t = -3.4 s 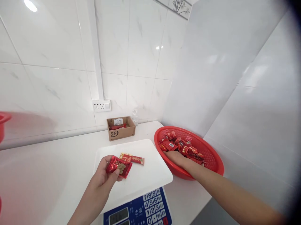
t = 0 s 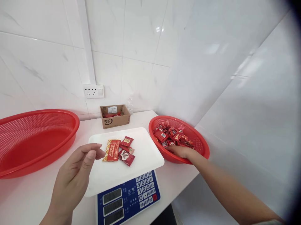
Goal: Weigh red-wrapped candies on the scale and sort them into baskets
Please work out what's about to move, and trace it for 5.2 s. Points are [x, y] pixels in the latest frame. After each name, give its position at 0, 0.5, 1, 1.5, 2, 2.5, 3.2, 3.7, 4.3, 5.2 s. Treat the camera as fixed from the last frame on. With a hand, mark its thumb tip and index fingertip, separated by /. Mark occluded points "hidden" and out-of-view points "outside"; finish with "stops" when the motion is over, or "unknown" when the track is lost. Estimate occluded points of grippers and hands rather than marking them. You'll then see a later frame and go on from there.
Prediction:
long narrow red candy: [127, 149] [127, 149] [127, 149] [127, 149] [127, 149] [122, 144] [119, 142] [122, 145] stops
small red and black candy: hidden hidden [169, 136] [134, 144] [129, 148] [131, 147] [134, 144] [134, 146] [132, 148] [84, 152]
left hand: [95, 150]/[99, 148] [103, 150]/[101, 149] [102, 151]/[102, 150] [104, 152]/[106, 150] [106, 152]/[108, 151] [106, 152]/[109, 151] [107, 152]/[109, 151] [107, 153]/[110, 152] [106, 152]/[108, 151] [97, 148]/[93, 152]

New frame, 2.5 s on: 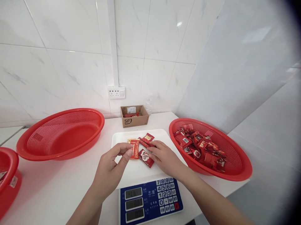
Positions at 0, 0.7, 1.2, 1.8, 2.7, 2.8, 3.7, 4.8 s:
small red and black candy: [154, 147] [157, 145] [155, 147] [155, 149] [120, 148] [120, 146] [121, 148] [122, 149]
left hand: [131, 150]/[132, 149] [132, 150]/[133, 149] [132, 151]/[133, 150] [131, 150]/[132, 149] [123, 145]/[120, 148] [120, 143]/[116, 145] [123, 144]/[119, 146] [124, 144]/[120, 145]
right hand: [149, 155]/[144, 150] [140, 163]/[136, 153] [159, 150]/[152, 143] [160, 151]/[152, 147] [150, 165]/[146, 156] [148, 166]/[144, 157] [150, 164]/[146, 156] [156, 147]/[150, 144]

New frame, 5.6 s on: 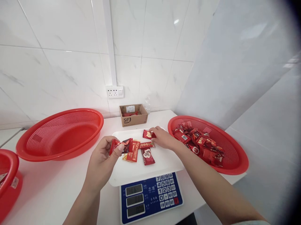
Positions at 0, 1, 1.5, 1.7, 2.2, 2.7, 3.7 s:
red candy packet with gold emblem: [149, 134] [153, 143] [157, 150] [157, 150] [156, 155] [153, 148] [157, 147]
small red and black candy: [121, 147] [122, 147] [122, 148] [122, 148] [123, 147] [124, 148] [167, 206]
left hand: [122, 143]/[119, 144] [123, 143]/[120, 144] [123, 144]/[120, 144] [123, 144]/[120, 145] [125, 144]/[121, 145] [125, 144]/[121, 146] [175, 215]/[158, 215]
right hand: [154, 138]/[148, 132] [136, 161]/[132, 151] [127, 162]/[127, 143] [128, 160]/[127, 142] [153, 150]/[148, 143] [154, 149]/[147, 141] [172, 223]/[171, 222]

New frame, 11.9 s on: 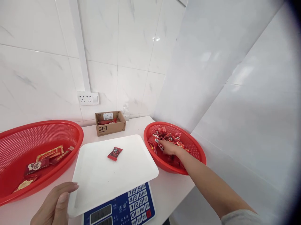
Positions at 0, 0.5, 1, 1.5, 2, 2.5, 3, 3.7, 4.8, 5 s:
red candy with gold lettering: hidden hidden hidden [139, 152] [114, 169] [114, 169] [114, 169] [113, 172] [114, 166] [114, 166]
red and white patterned candy: hidden [165, 134] [170, 132] [143, 141] [126, 155] [127, 158] [119, 164] [115, 156] stops
plain red candy packet: hidden hidden hidden [152, 159] hidden hidden hidden hidden [129, 173] [130, 174]
right hand: [158, 148]/[157, 145] [162, 135]/[162, 131] [165, 131]/[166, 127] [139, 143]/[140, 133] [126, 159]/[124, 146] [132, 161]/[128, 156] [121, 164]/[117, 160] [121, 165]/[114, 158] [125, 159]/[124, 149] [127, 173]/[123, 168]

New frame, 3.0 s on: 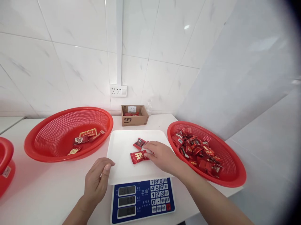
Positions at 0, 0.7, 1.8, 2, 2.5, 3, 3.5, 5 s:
red and white patterned candy: [149, 152] [146, 144] [150, 143] stops
plain red candy packet: hidden hidden [154, 163] [155, 165] [155, 160] [155, 156] [147, 154] hidden
right hand: [146, 153]/[142, 149] [147, 154]/[140, 147] [152, 149]/[150, 140] [153, 163]/[148, 158] [145, 166]/[141, 156] [155, 165]/[149, 157] [150, 161]/[142, 159] [142, 157]/[138, 151]

